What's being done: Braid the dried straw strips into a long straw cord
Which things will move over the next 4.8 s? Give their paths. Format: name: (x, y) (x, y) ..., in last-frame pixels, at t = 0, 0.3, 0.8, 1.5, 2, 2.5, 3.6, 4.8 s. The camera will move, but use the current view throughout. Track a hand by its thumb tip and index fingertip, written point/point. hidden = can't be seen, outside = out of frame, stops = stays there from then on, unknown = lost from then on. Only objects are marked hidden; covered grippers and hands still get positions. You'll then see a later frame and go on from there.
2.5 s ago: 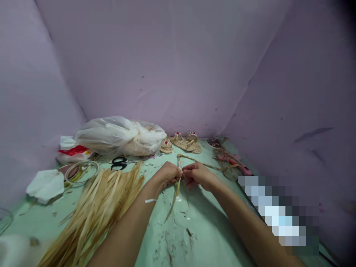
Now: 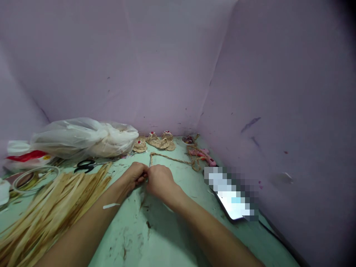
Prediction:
left hand: (148, 173)/(145, 174) (150, 171)/(146, 173) (145, 176)/(143, 178) (140, 170)/(140, 174) (145, 175)/(145, 178) unknown

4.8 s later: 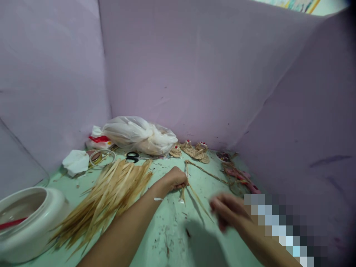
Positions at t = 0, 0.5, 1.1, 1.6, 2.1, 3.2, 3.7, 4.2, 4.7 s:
dried straw strip: hidden hidden hidden hidden (137, 180) (161, 183) (170, 196) (177, 200) (175, 202)

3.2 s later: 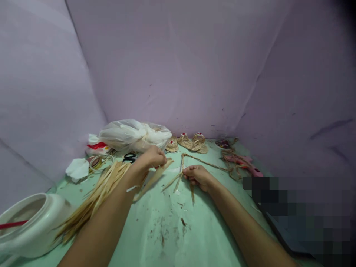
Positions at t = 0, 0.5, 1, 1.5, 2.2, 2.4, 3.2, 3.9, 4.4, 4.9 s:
dried straw strip: (154, 178) (166, 190) (172, 193) (170, 195) (159, 196) (150, 204) (161, 188) (179, 208) (194, 211) (200, 208)
left hand: (164, 164)/(165, 165) (179, 165)/(175, 172) (180, 172)/(178, 175) (177, 174)/(177, 174) (179, 171)/(179, 173) (181, 174)/(179, 176) unknown

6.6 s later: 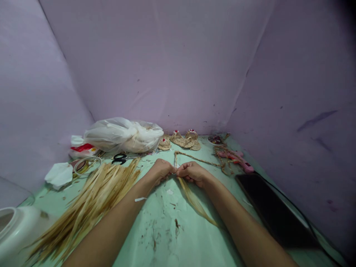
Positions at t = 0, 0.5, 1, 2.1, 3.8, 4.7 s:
dried straw strip: (195, 203) (194, 203) hidden (201, 210) stops
dried straw strip: hidden hidden hidden hidden (129, 177) (149, 192)
left hand: (175, 172)/(172, 171) (176, 174)/(173, 173) (175, 174)/(172, 172) (165, 176)/(165, 177) (142, 150)/(142, 151) (168, 172)/(162, 174)

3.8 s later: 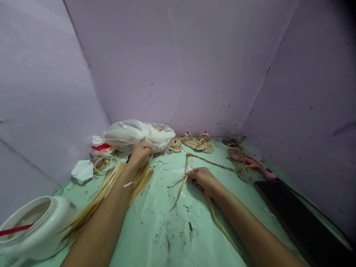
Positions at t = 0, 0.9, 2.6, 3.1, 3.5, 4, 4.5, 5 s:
dried straw strip: (142, 177) (163, 192) (170, 197) (167, 198) (166, 197) (170, 197) (169, 196) (167, 196)
left hand: (155, 151)/(155, 151) (181, 174)/(175, 175) (183, 178)/(178, 179) (179, 177)/(181, 178) (182, 177)/(183, 178) (177, 180)/(176, 181) (180, 178)/(180, 180) (178, 178)/(179, 179)

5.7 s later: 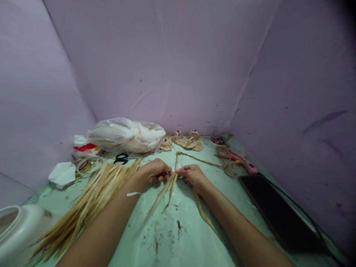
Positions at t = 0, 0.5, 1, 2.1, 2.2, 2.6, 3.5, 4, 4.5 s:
dried straw strip: (202, 213) (202, 212) (201, 210) (206, 216) (207, 214) (207, 210) (207, 211) (214, 200) hidden
dried straw strip: (159, 197) (154, 192) (155, 196) (188, 206) (189, 205) (195, 201) (195, 205) (196, 203) (197, 224)
left hand: (171, 172)/(171, 176) (177, 174)/(172, 179) stops
right hand: (178, 173)/(178, 175) (178, 173)/(178, 174) (177, 174)/(176, 177) (179, 174)/(178, 176) (178, 174)/(177, 177) (177, 175)/(178, 177) (179, 175)/(180, 175) (182, 174)/(186, 178) (179, 183)/(177, 185)

